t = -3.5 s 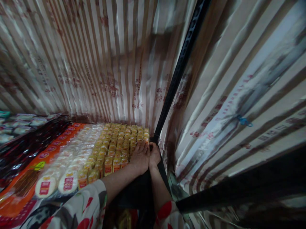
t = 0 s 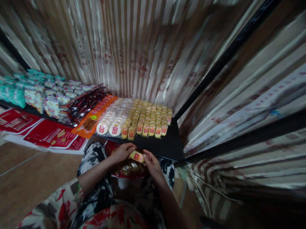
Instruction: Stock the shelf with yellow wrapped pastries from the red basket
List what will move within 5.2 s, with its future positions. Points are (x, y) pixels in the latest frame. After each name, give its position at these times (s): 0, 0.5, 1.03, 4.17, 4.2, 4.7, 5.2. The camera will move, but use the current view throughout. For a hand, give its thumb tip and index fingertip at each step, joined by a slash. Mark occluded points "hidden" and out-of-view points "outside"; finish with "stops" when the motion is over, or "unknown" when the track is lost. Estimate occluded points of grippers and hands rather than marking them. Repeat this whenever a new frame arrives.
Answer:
yellow wrapped pastry: (137, 156) (152, 148) (175, 134) (170, 121) stops
left hand: (135, 148)/(137, 150) (150, 146)/(149, 147) (170, 139)/(173, 136) unknown
right hand: (144, 155)/(142, 151) (154, 151)/(154, 148) (176, 136)/(179, 132) (131, 154)/(129, 156) (131, 154)/(129, 156) unknown

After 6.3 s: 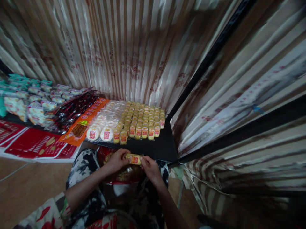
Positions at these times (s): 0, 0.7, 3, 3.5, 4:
yellow wrapped pastry: (134, 159) (166, 137) (163, 126) stops
left hand: (129, 159)/(130, 154) (164, 136)/(170, 130) unknown
right hand: (142, 158)/(139, 162) (168, 140)/(168, 136) (137, 160)/(135, 158) (130, 173)/(126, 168) (130, 168)/(127, 168)

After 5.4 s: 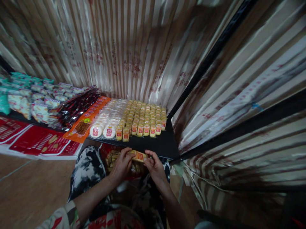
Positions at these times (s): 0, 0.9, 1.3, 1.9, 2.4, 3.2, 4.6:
yellow wrapped pastry: (138, 156) (171, 135) (171, 126) (167, 124) (167, 124) (167, 122) (165, 118)
left hand: (129, 159)/(135, 155) (157, 150)/(165, 143) (162, 145)/(164, 137) (161, 143)/(162, 136) (161, 143)/(161, 136) stops
right hand: (144, 158)/(144, 153) (167, 140)/(169, 137) (168, 130)/(170, 128) (166, 129)/(166, 128) (165, 129)/(168, 125) (165, 127)/(167, 124) unknown

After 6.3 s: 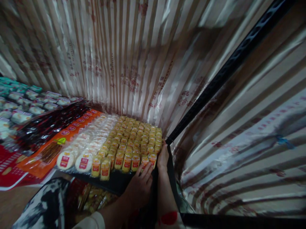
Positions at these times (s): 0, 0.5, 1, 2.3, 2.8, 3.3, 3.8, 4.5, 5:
left hand: (153, 188)/(152, 178) (152, 187)/(153, 178) (151, 185)/(153, 177) (149, 183)/(151, 167) (146, 186)/(149, 171) (141, 185)/(145, 169) (143, 184)/(146, 166) (146, 185)/(144, 167) (146, 185)/(144, 167)

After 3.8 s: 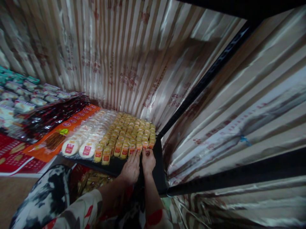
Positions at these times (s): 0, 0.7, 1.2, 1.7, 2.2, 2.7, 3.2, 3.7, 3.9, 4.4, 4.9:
yellow wrapped pastry: hidden hidden hidden hidden hidden hidden hidden (103, 198) (105, 202) (118, 196) (132, 181)
left hand: (139, 168)/(141, 154) (141, 168)/(140, 155) (141, 168)/(140, 155) (138, 172)/(142, 164) unknown
right hand: (145, 149)/(144, 152) (145, 149)/(144, 152) (145, 149)/(144, 152) (147, 151)/(144, 154) (105, 184)/(103, 183) (111, 185)/(108, 186) (109, 186)/(107, 187) (111, 189)/(106, 191) unknown

